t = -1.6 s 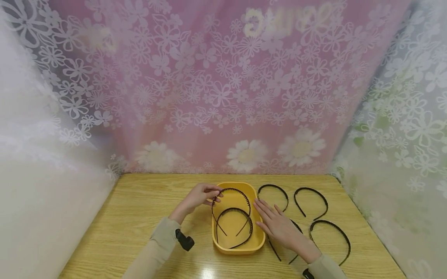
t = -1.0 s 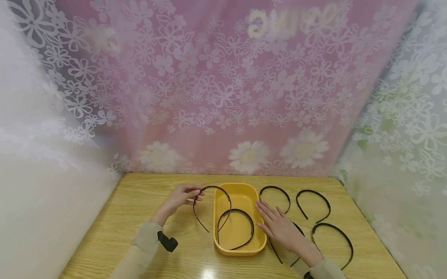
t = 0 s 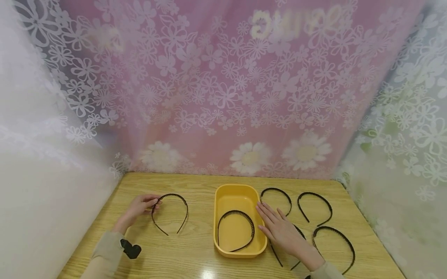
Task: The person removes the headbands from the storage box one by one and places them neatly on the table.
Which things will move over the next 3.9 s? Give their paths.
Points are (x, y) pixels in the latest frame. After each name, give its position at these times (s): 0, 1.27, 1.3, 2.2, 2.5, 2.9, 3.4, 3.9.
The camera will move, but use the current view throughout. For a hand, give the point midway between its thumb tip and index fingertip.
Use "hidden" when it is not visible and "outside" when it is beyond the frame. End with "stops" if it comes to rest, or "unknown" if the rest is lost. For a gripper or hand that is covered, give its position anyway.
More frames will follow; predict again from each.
black toothed headband: (170, 213) (144, 216) stops
left hand: (165, 198) (143, 201) (143, 202) (145, 196) (151, 190) (162, 184) (180, 183) (200, 184)

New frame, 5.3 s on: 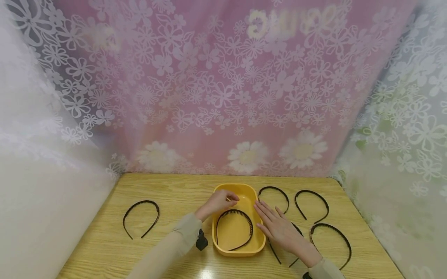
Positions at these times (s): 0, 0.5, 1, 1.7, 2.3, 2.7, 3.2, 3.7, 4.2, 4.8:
black toothed headband: (235, 229) (235, 229) (236, 231) (236, 229) (237, 224) (235, 215) (226, 207) (210, 202) (193, 205) (187, 212)
left hand: (242, 201) (241, 208) (240, 213) (242, 210) (240, 203) (233, 194) (222, 189) (206, 185) (190, 188) (183, 197)

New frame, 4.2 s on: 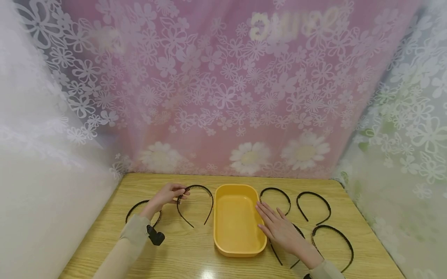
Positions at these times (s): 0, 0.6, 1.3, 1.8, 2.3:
black toothed headband: (195, 205) (188, 212) stops
left hand: (192, 189) (185, 197) stops

